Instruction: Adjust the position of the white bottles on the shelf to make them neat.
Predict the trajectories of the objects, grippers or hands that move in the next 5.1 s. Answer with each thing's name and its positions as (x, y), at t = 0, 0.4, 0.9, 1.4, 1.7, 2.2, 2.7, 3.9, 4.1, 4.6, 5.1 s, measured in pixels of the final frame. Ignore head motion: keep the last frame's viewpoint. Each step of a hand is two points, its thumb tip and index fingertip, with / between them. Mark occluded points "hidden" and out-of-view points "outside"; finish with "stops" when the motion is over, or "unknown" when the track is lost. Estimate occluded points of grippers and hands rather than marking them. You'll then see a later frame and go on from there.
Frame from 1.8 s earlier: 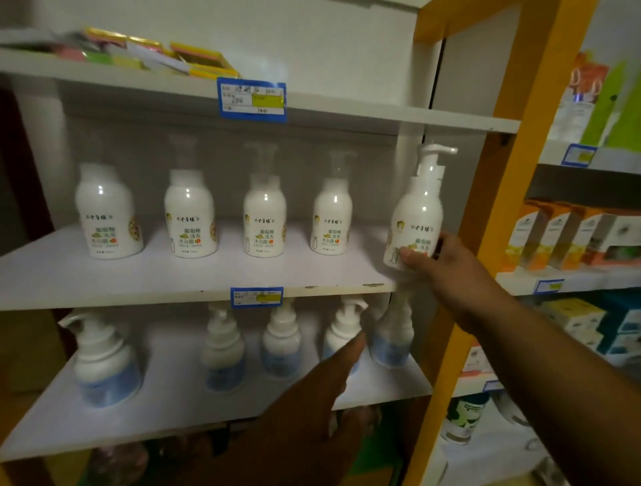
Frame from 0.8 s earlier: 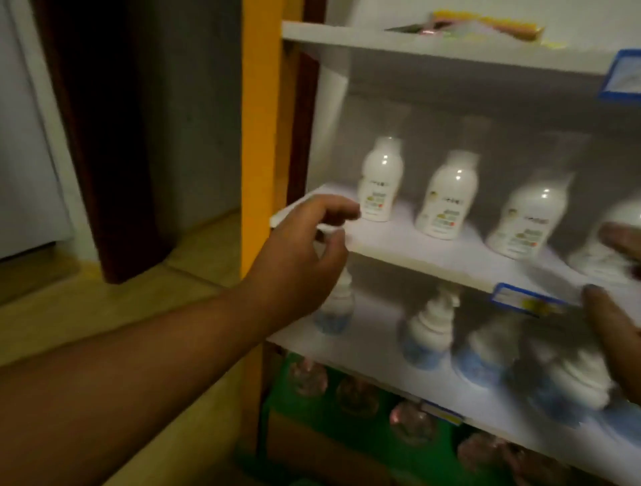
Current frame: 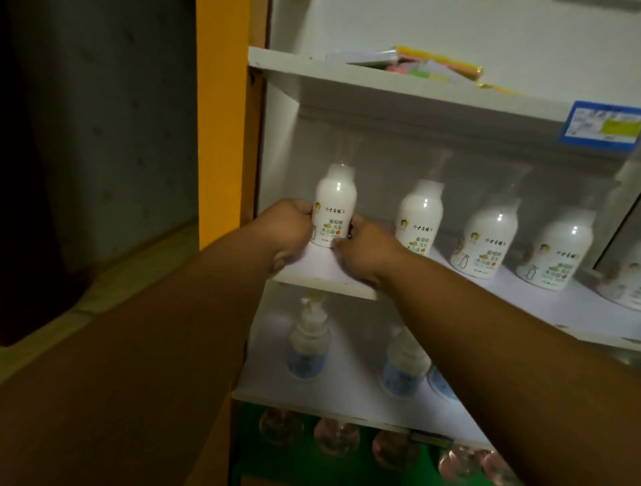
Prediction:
white pump bottle: (419, 219) (419, 219) (419, 219) (416, 219) (395, 216) stops
left hand: (315, 226)/(334, 222) (322, 222)/(336, 222) (296, 215)/(297, 171) (408, 273)/(400, 230) (399, 258)/(385, 234) (396, 252)/(384, 229) (401, 257)/(390, 234) (488, 274)/(493, 258) (485, 276)/(496, 256) (469, 268)/(484, 256) (468, 268)/(471, 261)
right hand: (333, 241)/(333, 227) (335, 246)/(334, 224) (417, 227)/(420, 197) (423, 252)/(416, 243) (411, 264)/(401, 231) (408, 272)/(410, 221) (410, 271)/(413, 224) (493, 268)/(493, 252) (492, 271)/(493, 251) (488, 276)/(487, 248) (480, 276)/(475, 248)

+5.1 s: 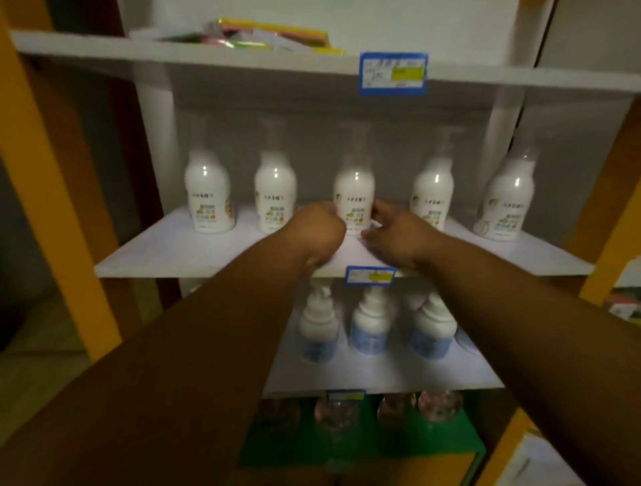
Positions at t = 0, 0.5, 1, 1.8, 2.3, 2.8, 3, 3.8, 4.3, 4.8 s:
left hand: (339, 230)/(350, 223) (338, 227)/(353, 223) (341, 223)/(351, 219) (432, 206)/(425, 188) (433, 225)/(434, 213) (420, 231)/(427, 210) (411, 229)/(420, 215) (409, 225)/(414, 205) (410, 228)/(421, 210) (408, 212)/(417, 205)
right hand: (359, 236)/(357, 211) (368, 243)/(357, 204) (375, 242)/(357, 209) (440, 215)/(456, 199) (431, 224)/(464, 191) (437, 225)/(430, 209) (443, 226)/(431, 210) (438, 230)/(425, 204) (435, 229)/(424, 204) (547, 202)/(561, 183)

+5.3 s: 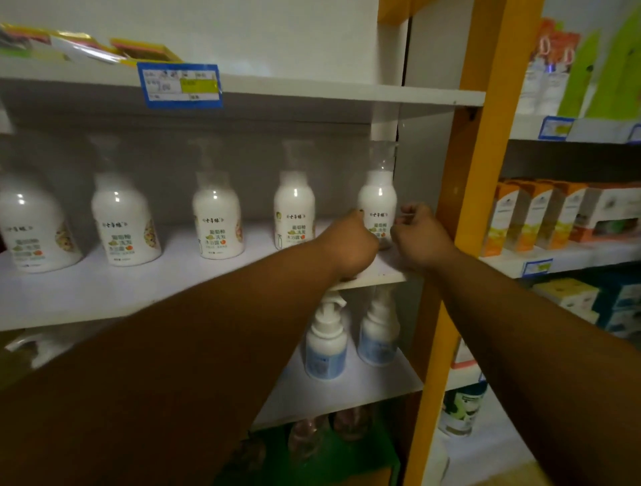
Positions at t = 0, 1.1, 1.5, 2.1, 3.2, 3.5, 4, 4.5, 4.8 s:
left hand: (374, 239)/(375, 227) (361, 247)/(363, 231) (359, 246)/(368, 229) (265, 236)/(278, 223) (274, 254)/(296, 239) (260, 241)/(273, 209) (208, 241)/(205, 210) (198, 246)/(214, 234) (192, 245)/(215, 232)
right hand: (395, 227)/(405, 207) (383, 238)/(374, 215) (380, 240)/(373, 218) (347, 234)/(333, 212) (313, 240)/(296, 222) (316, 236)/(321, 209) (248, 242)/(249, 233) (241, 254)/(228, 229) (243, 258)/(226, 236)

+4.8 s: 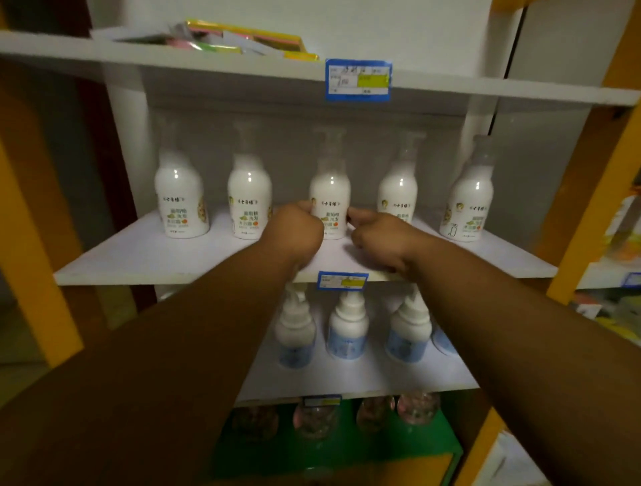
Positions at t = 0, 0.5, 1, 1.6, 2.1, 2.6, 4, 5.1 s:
white pump bottle: (249, 196) (249, 196) (249, 196) (245, 196) (235, 190) (235, 190) (235, 190) (249, 194)
left hand: (315, 226)/(331, 216) (317, 227)/(337, 209) (233, 209)/(236, 183) (221, 229)/(245, 221) (193, 212)/(208, 194) (167, 219)/(175, 210) (138, 210)/(141, 193) (238, 228)/(249, 219)
right hand: (358, 242)/(337, 219) (353, 241)/(343, 210) (293, 204)/(283, 188) (267, 223)/(247, 215) (272, 220)/(268, 203) (186, 225)/(183, 216) (206, 194)/(196, 190) (274, 215)/(258, 207)

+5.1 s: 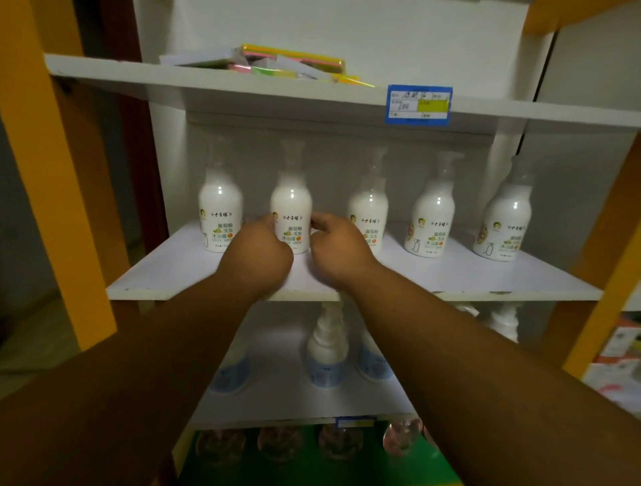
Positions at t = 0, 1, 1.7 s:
left hand: (280, 244)/(290, 235) (327, 258)/(338, 206) (357, 253)/(361, 249)
right hand: (315, 232)/(298, 223) (386, 238)/(388, 219) (375, 259)/(373, 238)

